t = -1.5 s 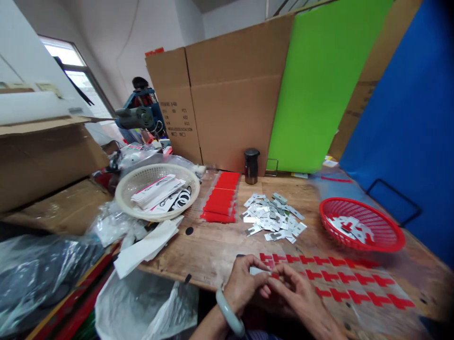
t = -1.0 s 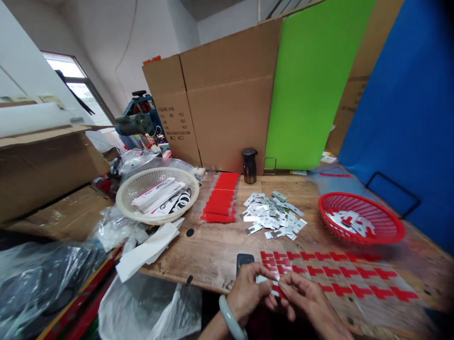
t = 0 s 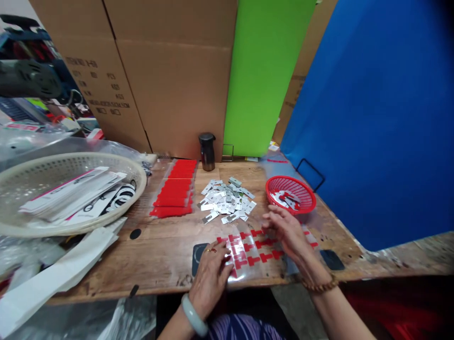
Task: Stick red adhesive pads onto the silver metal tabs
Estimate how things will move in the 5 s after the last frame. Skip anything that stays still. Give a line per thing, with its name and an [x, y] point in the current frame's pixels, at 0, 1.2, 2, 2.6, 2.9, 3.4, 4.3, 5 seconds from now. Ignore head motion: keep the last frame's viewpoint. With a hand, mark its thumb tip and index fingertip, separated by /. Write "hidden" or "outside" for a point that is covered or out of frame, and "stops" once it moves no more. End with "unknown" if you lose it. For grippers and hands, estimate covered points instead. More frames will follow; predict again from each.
silver metal tab: [228, 219] [227, 219] [228, 250] [231, 260] [209, 237] [214, 233] [224, 243] [225, 243]
red adhesive pad: hidden hidden hidden hidden hidden hidden [228, 264] [228, 279]
left hand: [229, 265]/[232, 253] [220, 254]/[223, 243] [225, 249]/[222, 256] [232, 262]/[229, 261] [211, 240]/[207, 238] [219, 236]/[213, 230] [229, 246]/[224, 240] [229, 246]/[225, 241]
right hand: [271, 213]/[271, 208] [237, 217]/[231, 214] [231, 255]/[227, 241] [233, 268]/[230, 249] [244, 246]/[244, 247] [237, 259]/[235, 263] [236, 266]/[230, 265] [239, 275]/[240, 283]

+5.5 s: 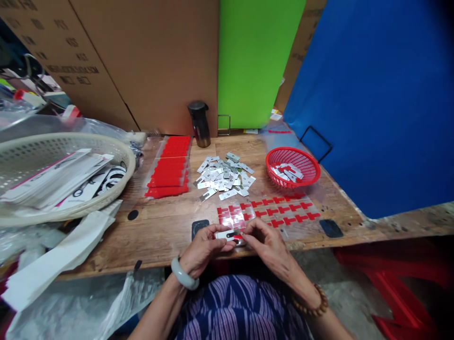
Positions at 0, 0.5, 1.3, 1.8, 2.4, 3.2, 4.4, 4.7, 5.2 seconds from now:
silver metal tab: [226, 234] [229, 239] [229, 238] [227, 236] [228, 237] [227, 239] stops
left hand: [233, 241]/[229, 230] [237, 247]/[235, 234] [237, 244]/[235, 232] [237, 237]/[232, 231] [237, 239]/[232, 232] [236, 240]/[231, 234] stops
right hand: [246, 235]/[247, 237] [244, 238]/[245, 240] [244, 236]/[244, 239] [241, 239]/[242, 242] [245, 237]/[243, 240] [244, 239]/[239, 240] [241, 233]/[237, 241] [238, 238]/[240, 244] [245, 232]/[239, 240]

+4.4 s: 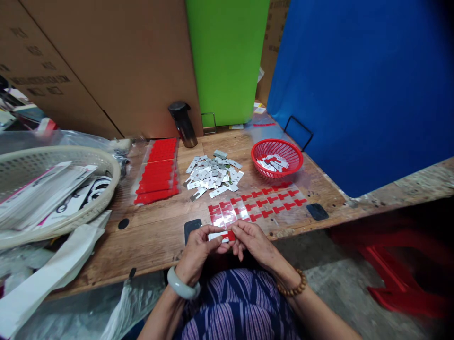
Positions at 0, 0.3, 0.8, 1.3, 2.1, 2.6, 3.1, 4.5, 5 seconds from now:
silver metal tab: [219, 236] [220, 238] [220, 237] [218, 234] [218, 235] [243, 197] hidden hidden hidden
red adhesive pad: [230, 236] [228, 239] [230, 237] [227, 233] [241, 211] [250, 199] hidden hidden hidden
left hand: [228, 236]/[223, 232] [230, 238]/[226, 232] [227, 237]/[224, 231] [226, 235]/[223, 230] [226, 235]/[223, 230] [222, 225]/[219, 220] [212, 221]/[212, 218] [216, 226]/[216, 214] [217, 225]/[217, 212]
right hand: [230, 227]/[228, 235] [227, 233]/[231, 238] [233, 226]/[230, 235] [225, 239]/[226, 232] [228, 231]/[227, 232] [253, 197]/[255, 198] [267, 191]/[266, 186] [259, 209]/[257, 201] [241, 193]/[238, 187]

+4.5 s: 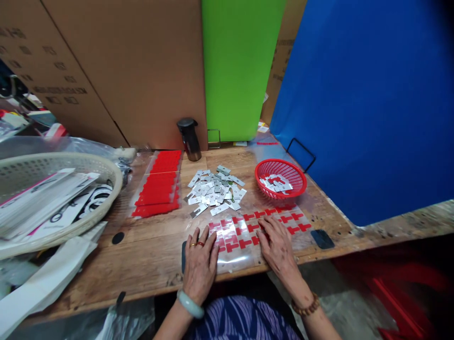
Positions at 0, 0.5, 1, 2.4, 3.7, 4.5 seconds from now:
silver metal tab: [199, 210] [199, 210] [195, 213] [222, 250] [199, 230] [207, 224]
left hand: [215, 247]/[217, 233] [217, 247]/[218, 232] [215, 247]/[217, 228] [219, 251]/[220, 259] [203, 230]/[202, 229] [212, 225]/[209, 223]
right hand: [261, 232]/[259, 222] [244, 214]/[241, 207] [199, 212]/[196, 215] [228, 248]/[225, 240] [224, 241]/[222, 244] [225, 240]/[222, 243]

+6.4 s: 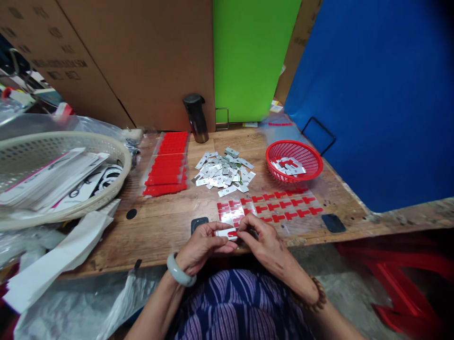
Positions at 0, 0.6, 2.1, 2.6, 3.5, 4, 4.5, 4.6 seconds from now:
silver metal tab: [226, 233] [226, 233] [224, 232] [223, 231] [231, 240] [233, 244] [269, 177] [277, 170]
red adhesive pad: [233, 233] [232, 232] [232, 233] [232, 232] [239, 240] [243, 246] hidden hidden
left hand: [232, 241]/[232, 228] [233, 239]/[232, 228] [232, 235]/[229, 228] [232, 233]/[228, 228] [243, 244]/[238, 235] [243, 246]/[241, 240] [232, 224]/[229, 215] [232, 225]/[229, 216]
right hand: [242, 232]/[242, 235] [243, 232]/[241, 234] [240, 231]/[238, 233] [241, 230]/[237, 230] [239, 239]/[242, 240] [238, 251]/[244, 246] [276, 189]/[278, 190] [283, 175]/[282, 174]

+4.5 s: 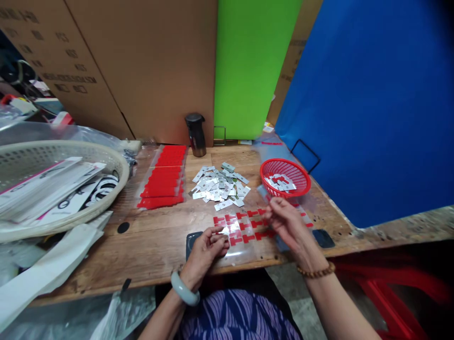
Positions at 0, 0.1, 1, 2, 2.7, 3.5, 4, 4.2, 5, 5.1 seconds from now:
silver metal tab: [264, 193] [271, 187] hidden hidden hidden hidden hidden hidden hidden hidden
silver metal tab: [223, 204] [223, 204] [221, 199] [237, 248] [206, 216] [209, 211] [210, 212] [210, 212] [221, 244] [222, 245]
red adhesive pad: hidden hidden hidden [219, 223] [219, 223] [218, 221] [218, 222] [218, 228] [229, 244] [229, 245]
left hand: [228, 239]/[225, 230] [229, 240]/[225, 231] [227, 236]/[223, 232] [235, 250]/[237, 255] [210, 214]/[208, 214] [215, 210]/[212, 209] [215, 211]/[212, 209] [214, 211]/[211, 209] [227, 252]/[226, 239] [227, 253]/[227, 240]
right hand: [270, 204]/[272, 205] [276, 191]/[275, 190] [223, 199]/[221, 205] [244, 249]/[241, 239] [226, 222]/[223, 224] [225, 221]/[222, 223] [225, 224]/[223, 229] [225, 227]/[224, 232] [237, 243]/[237, 245] [237, 244]/[237, 247]

